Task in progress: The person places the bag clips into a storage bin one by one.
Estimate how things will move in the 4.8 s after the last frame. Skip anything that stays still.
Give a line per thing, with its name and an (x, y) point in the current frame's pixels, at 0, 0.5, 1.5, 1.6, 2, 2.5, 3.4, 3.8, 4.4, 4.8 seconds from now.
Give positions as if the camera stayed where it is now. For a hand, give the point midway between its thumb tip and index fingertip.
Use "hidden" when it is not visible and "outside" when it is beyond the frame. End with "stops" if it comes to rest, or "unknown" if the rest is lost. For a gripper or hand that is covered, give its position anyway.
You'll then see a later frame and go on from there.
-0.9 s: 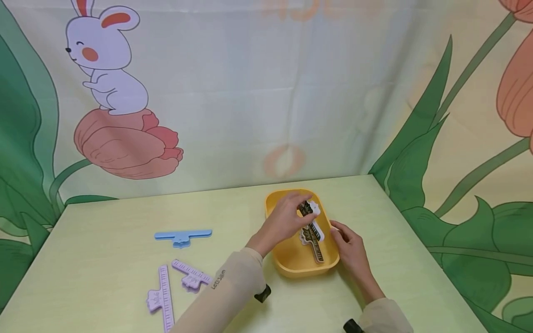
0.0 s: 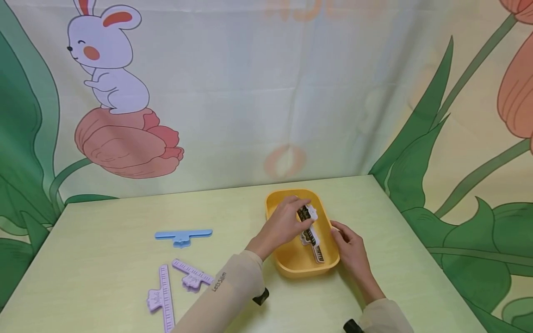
black and white bag clip: (309, 222) (310, 224) (314, 233) stops
left hand: (301, 206) (303, 208) (304, 216) (304, 217) (300, 217) (296, 212) (306, 195) (307, 191) (292, 185) (281, 183)

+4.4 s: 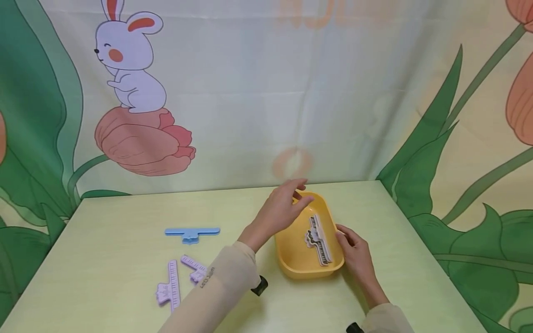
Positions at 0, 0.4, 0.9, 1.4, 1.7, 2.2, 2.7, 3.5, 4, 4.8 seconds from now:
left hand: (300, 187) (289, 184) (267, 184) (245, 185) (233, 187) (208, 193) (191, 200) (184, 215) (188, 224) (193, 231)

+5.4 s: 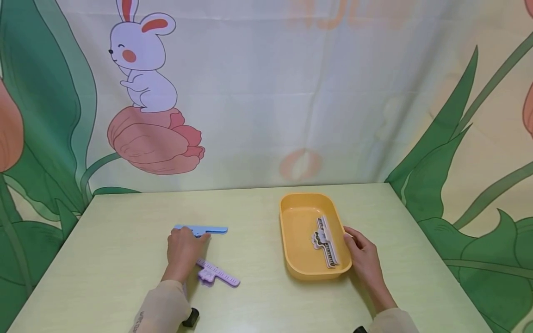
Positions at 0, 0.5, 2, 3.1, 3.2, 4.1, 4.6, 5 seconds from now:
blue bag clip: (200, 230) (199, 231) (190, 216) (180, 197) (178, 194) (173, 183) (173, 183) (179, 186)
left hand: (202, 230) (199, 228) (189, 208) (180, 190) (178, 188) (172, 178) (172, 176) (177, 178)

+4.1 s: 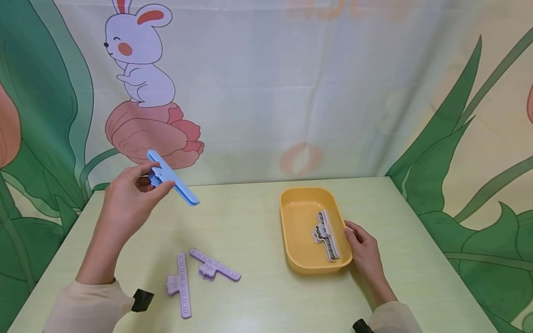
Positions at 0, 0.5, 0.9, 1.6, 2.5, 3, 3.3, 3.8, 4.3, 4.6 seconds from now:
blue bag clip: (171, 178) (172, 177) (178, 180) (194, 183) (216, 188) (232, 191) (239, 194) (247, 197) (262, 201) (268, 202)
left hand: (171, 174) (171, 172) (176, 173) (191, 176) (212, 181) (225, 184) (232, 186) (240, 189) (254, 192) (259, 194)

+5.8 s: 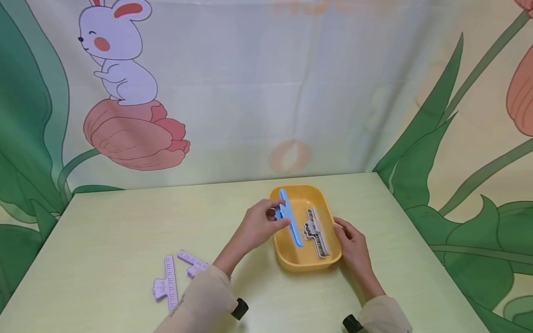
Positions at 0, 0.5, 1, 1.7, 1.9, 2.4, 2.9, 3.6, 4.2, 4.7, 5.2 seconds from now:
blue bag clip: (289, 217) (293, 221) (295, 222) (295, 228) stops
left hand: (279, 207) (284, 209) (287, 210) (290, 215) (291, 216) (293, 216) (292, 211) (295, 195) (304, 174) (303, 171) (285, 169)

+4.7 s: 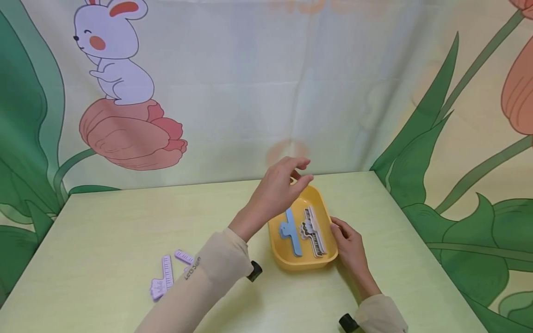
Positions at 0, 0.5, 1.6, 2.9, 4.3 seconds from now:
left hand: (300, 170) (282, 168) (236, 172) (186, 183) (151, 213)

